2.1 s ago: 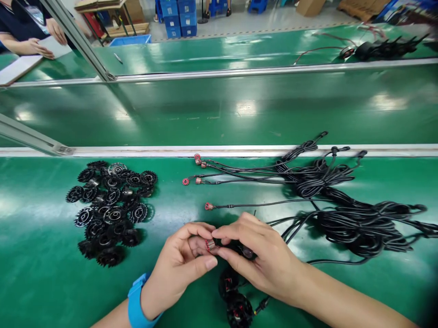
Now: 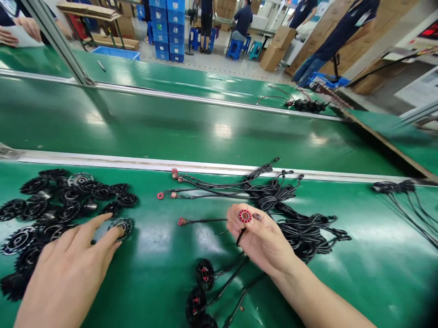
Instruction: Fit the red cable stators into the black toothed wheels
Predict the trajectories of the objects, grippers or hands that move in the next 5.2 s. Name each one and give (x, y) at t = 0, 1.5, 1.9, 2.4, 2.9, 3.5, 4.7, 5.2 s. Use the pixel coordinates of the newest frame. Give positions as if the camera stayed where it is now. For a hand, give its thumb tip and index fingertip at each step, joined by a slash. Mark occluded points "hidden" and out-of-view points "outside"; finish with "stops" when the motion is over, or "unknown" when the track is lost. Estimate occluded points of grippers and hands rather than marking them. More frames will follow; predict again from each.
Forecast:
screwdriver with dark handle: (241, 236) (224, 218) (218, 225) (208, 238) (210, 238) hidden hidden (238, 207)
red stator with black cable: (244, 216) (184, 252) (188, 250) (187, 252) (190, 254) (184, 271) stops
black toothed wheel: hidden (178, 255) (184, 251) (182, 254) (187, 254) (184, 272) stops
red stator with black cable: (181, 221) (181, 221) (181, 221) (181, 221) (181, 221) (183, 223) (190, 237) (221, 213)
right hand: (243, 217)/(242, 225) (190, 249)/(185, 251) (240, 224)/(226, 234) (215, 238)/(207, 235) (211, 240)/(203, 244) (198, 228)/(195, 229) (198, 235)/(195, 236) (225, 210)/(222, 214)

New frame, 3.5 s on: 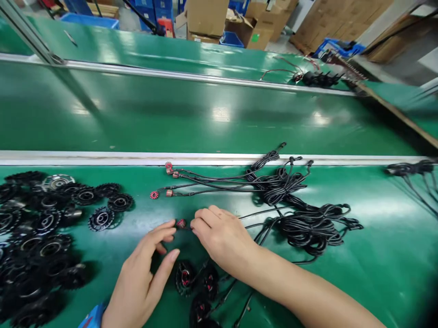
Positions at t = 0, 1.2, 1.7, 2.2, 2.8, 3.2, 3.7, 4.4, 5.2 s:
screwdriver with dark handle: hidden hidden (245, 211) (244, 214) (243, 217) (243, 218) (235, 222) (219, 229) (215, 239)
red stator with black cable: (181, 223) (189, 245) (224, 220) (264, 199) (185, 240) (187, 243) (187, 246) (192, 243) (192, 245)
black toothed wheel: (101, 219) (101, 219) hidden hidden (183, 240) (187, 242) (188, 245) (193, 245) (191, 250)
left hand: (174, 250)/(175, 230) (187, 246)/(177, 223) (125, 222)/(122, 199) unknown
right hand: (198, 227)/(195, 229) (198, 242)/(195, 243) (229, 216)/(225, 219) (259, 198)/(257, 207) (192, 237)/(191, 237) (195, 242)/(191, 240) (195, 247)/(191, 243) (223, 230)/(207, 224) (225, 244)/(217, 242)

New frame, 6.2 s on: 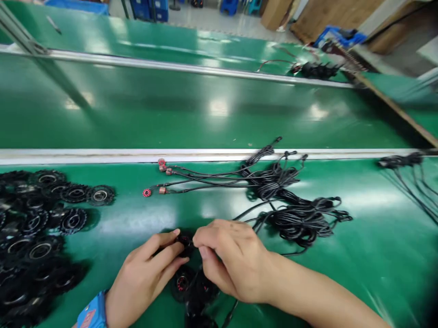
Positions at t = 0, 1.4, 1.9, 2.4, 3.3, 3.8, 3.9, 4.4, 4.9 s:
bunch of cables with fitted wheels: (302, 221) outside outside outside stops
red stator with black cable: (162, 164) (162, 164) (162, 164) (162, 164) (167, 185) (107, 223) (106, 228) hidden hidden
left hand: (183, 259)/(187, 249) (254, 309)/(275, 267) (386, 248)/(423, 205) (261, 267)/(270, 231) (168, 180)/(172, 176) (118, 191)/(136, 177) (118, 196)/(135, 180) (116, 215)/(125, 212) (126, 255)/(119, 249)
right hand: (213, 252)/(199, 252) outside/(410, 321) outside (432, 246)/outside (283, 184)/(276, 167) (255, 191)/(248, 181) (236, 189)/(235, 176) (260, 219)/(257, 199) (256, 288)/(251, 266)

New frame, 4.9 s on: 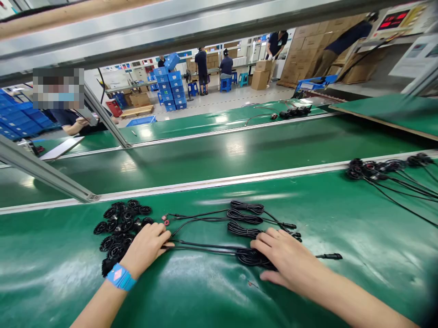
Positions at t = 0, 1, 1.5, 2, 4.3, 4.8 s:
screwdriver with dark handle: hidden (283, 214) (286, 219) (296, 234) hidden hidden
red stator with black cable: hidden (152, 263) (152, 263) (152, 263) (152, 263) (204, 249)
red stator with black cable: hidden (171, 237) (212, 235) stops
red stator with black cable: hidden hidden hidden (166, 240) (203, 218) (203, 218)
red stator with black cable: hidden hidden (169, 213) (202, 212) stops
left hand: (170, 245)/(166, 241) (177, 232)/(173, 236) (180, 217)/(175, 214) (167, 252)/(165, 253) (202, 250)/(203, 230) (205, 249)/(212, 239)
right hand: (260, 272)/(252, 252) (251, 240)/(248, 234) (254, 241)/(250, 236) (261, 265)/(255, 251) (272, 254)/(269, 234) (323, 251)/(315, 238)

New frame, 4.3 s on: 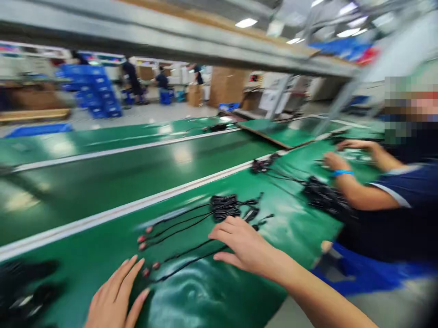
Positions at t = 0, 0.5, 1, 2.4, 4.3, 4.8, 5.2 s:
screwdriver with dark handle: hidden hidden hidden (186, 245) (194, 245) (192, 249) (194, 254)
red stator with black cable: (146, 272) (145, 288) (155, 282) (159, 300) (181, 254) (160, 303) (160, 308)
black toothed wheel: hidden outside outside outside outside (160, 308) (159, 311)
left hand: (142, 292)/(142, 265) (145, 289)/(155, 270) (155, 285)/(156, 278) (159, 311)/(156, 302) outside/(116, 309) outside/(149, 276) (164, 321)/(157, 274)
right hand: (210, 258)/(207, 239) (244, 235)/(239, 227) (251, 222)/(239, 219) (168, 288)/(162, 293) (181, 248)/(183, 255) (169, 296)/(166, 300) (170, 298)/(163, 301)

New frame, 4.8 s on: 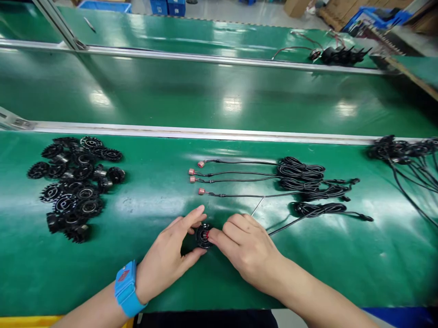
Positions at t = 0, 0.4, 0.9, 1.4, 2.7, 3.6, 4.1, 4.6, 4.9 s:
screwdriver with dark handle: (256, 210) (259, 217) (255, 213) (247, 224) (235, 239) (236, 216) (247, 230) (250, 232) (247, 230)
red stator with black cable: (207, 235) (207, 240) (209, 238) (210, 235) (215, 239) (213, 262) stops
black toothed wheel: (203, 235) (204, 241) (204, 239) (206, 235) (212, 237) (215, 263) stops
red stator with black cable: (201, 191) (201, 191) (201, 191) (201, 191) (201, 191) (213, 218) (219, 232) (220, 233) (222, 235)
left hand: (199, 247)/(202, 209) (204, 245)/(212, 214) (206, 248)/(209, 231) (208, 248)/(216, 237) (210, 246)/(204, 242) (205, 232)/(204, 206) (219, 240)/(214, 228) (218, 242)/(217, 232) (219, 244)/(218, 233)
right hand: (218, 236)/(211, 235) (219, 239)/(209, 234) (215, 247)/(208, 239) (239, 226)/(232, 216) (235, 243)/(241, 257) (223, 217)/(221, 219) (226, 235)/(219, 220) (228, 233)/(226, 233) (233, 232)/(233, 237)

